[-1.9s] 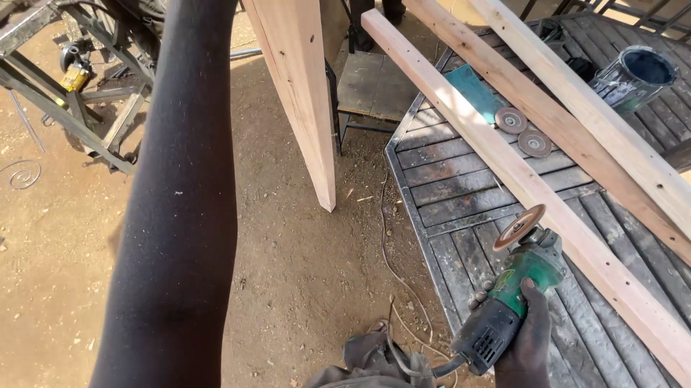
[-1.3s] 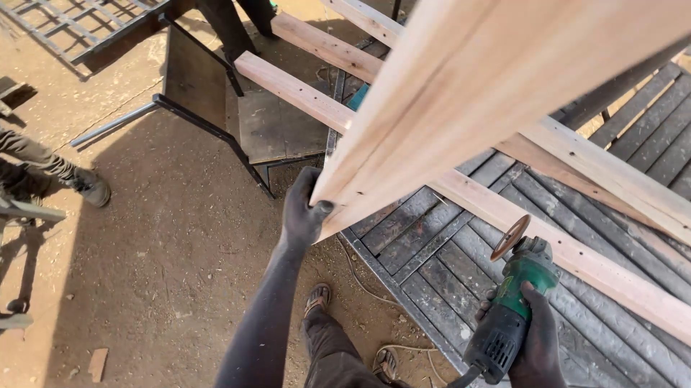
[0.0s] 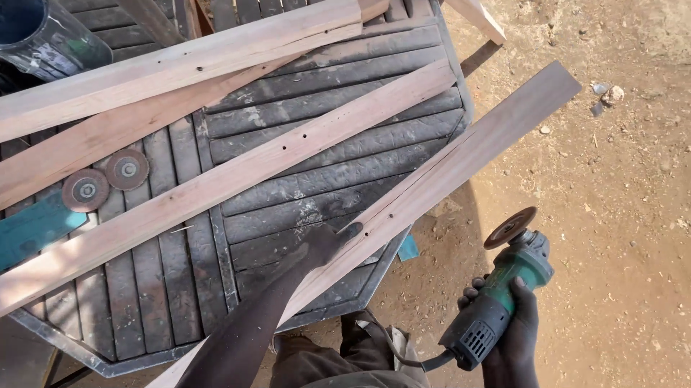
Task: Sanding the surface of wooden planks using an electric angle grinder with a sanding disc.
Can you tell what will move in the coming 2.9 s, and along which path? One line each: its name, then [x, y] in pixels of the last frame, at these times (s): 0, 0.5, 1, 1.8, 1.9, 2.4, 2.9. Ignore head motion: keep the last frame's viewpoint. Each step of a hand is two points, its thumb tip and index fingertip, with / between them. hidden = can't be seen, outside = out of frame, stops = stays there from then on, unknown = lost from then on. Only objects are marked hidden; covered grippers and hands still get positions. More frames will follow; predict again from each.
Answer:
green angle grinder: [500, 291] [534, 299] [479, 243] [405, 297] [410, 295] [395, 277] [325, 243]
pale pink wooden plank: [345, 248] [332, 219] [306, 246] [276, 262] [261, 263] [192, 200] [171, 214]
left hand: [359, 226]/[330, 245] [415, 159]/[381, 155] [284, 289]/[254, 245] [305, 256]/[293, 228] [300, 250]/[286, 218] [201, 217]/[183, 178] [194, 219]/[174, 181]
right hand: [516, 284]/[494, 271] [549, 291]/[520, 289] [489, 232]/[465, 235] [414, 281]/[392, 288] [419, 282]/[394, 289] [404, 267]/[386, 272] [328, 229]/[320, 239]

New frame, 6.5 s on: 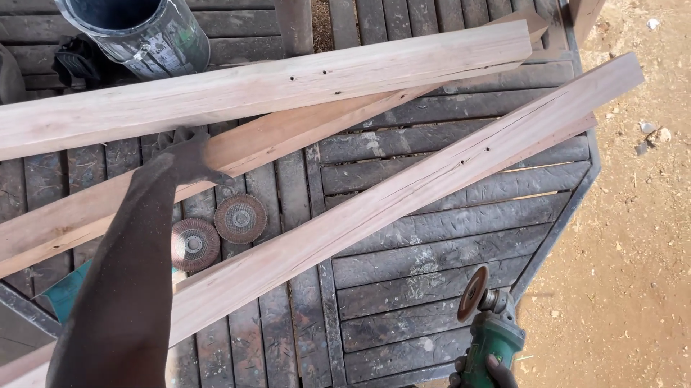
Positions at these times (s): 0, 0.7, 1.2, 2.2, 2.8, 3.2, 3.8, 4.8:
green angle grinder: [492, 339] [458, 320] [437, 327] [409, 302] [406, 305] [405, 310] [418, 327] [418, 327]
left hand: [233, 183]/[206, 131] outside/[425, 349] outside/[409, 354] [374, 322]/[375, 300] [375, 342]/[374, 302] [380, 352]/[370, 313] outside/[352, 367] outside
right hand: [492, 356]/[469, 357] [468, 314]/[444, 313] [446, 313]/[415, 319] [376, 333]/[382, 328] [380, 345]/[386, 342] [378, 355]/[387, 342] outside unknown

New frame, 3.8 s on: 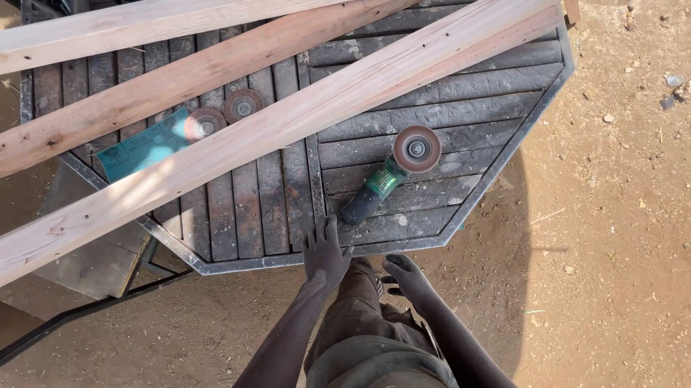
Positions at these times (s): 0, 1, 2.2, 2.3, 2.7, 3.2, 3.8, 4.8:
left hand: [351, 248]/[333, 216] [339, 335]/[332, 329] outside/[322, 357] outside/[318, 360] [308, 359]/[299, 328] [253, 351]/[247, 329] outside outside

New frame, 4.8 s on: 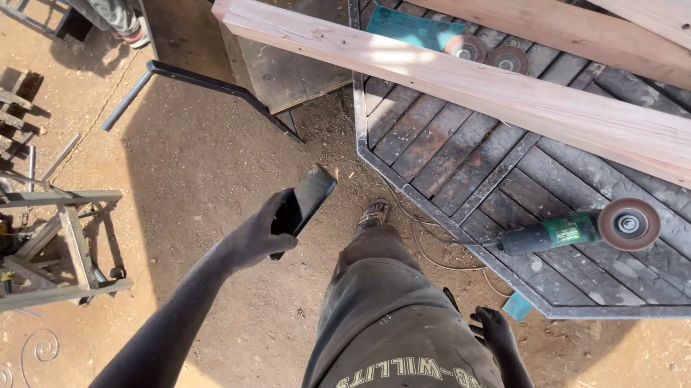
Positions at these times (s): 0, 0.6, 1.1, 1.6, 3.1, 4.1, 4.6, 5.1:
reddish-brown wooden plank: [545, 22] [545, 22] [545, 22] [545, 22] [545, 22] outside outside outside
black smartphone: [302, 208] [261, 110] [189, 74] [289, 209] [327, 274] hidden hidden hidden
left hand: [288, 247]/[298, 197] [257, 172]/[208, 87] [217, 151]/[101, 57] [280, 241]/[283, 201] [339, 257]/[338, 267] [469, 21]/outside outside [467, 7]/outside
right hand: [478, 307]/[476, 311] [490, 302]/[489, 306] [482, 288]/[483, 293] [485, 304]/[481, 312] [495, 308]/[489, 303] [546, 16]/outside [540, 32]/outside [559, 27]/[569, 5]

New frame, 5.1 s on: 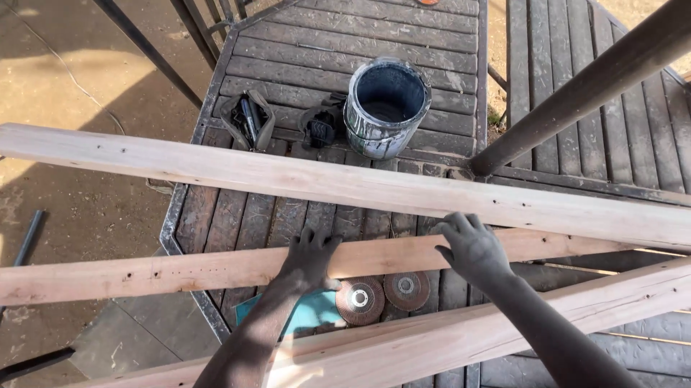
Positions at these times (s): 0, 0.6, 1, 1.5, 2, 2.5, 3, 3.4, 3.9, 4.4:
reddish-brown wooden plank: [362, 259] [363, 257] [364, 250] [364, 225] [357, 226] [418, 323] outside outside [481, 376] [494, 385]
left hand: [341, 276]/[340, 239] [329, 277]/[333, 241] [326, 278]/[330, 231] [321, 242]/[322, 209] [325, 241]/[323, 210] [360, 369]/[348, 339] outside outside outside outside
right hand: [439, 255]/[435, 234] [426, 274]/[434, 235] [411, 260]/[416, 235] [414, 243]/[418, 217] [415, 238]/[414, 215] [517, 350]/[509, 317] outside outside outside outside

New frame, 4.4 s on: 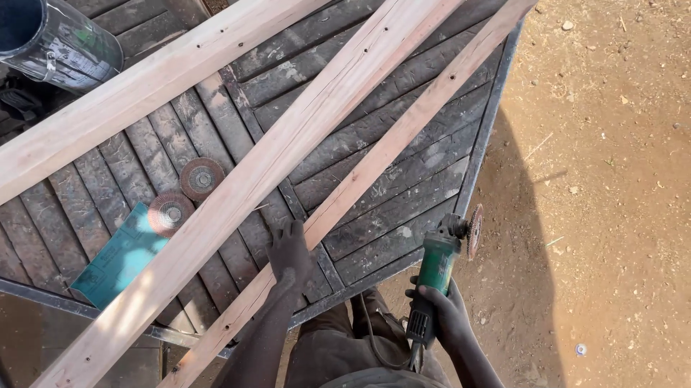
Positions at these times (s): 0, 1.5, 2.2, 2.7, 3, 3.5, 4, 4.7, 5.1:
green angle grinder: [437, 269] [222, 370] outside outside outside [227, 384] outside outside outside
left hand: [311, 252]/[300, 229] outside outside outside outside outside outside outside outside
right hand: [421, 288]/[424, 275] outside/[199, 386] outside outside outside outside outside outside outside

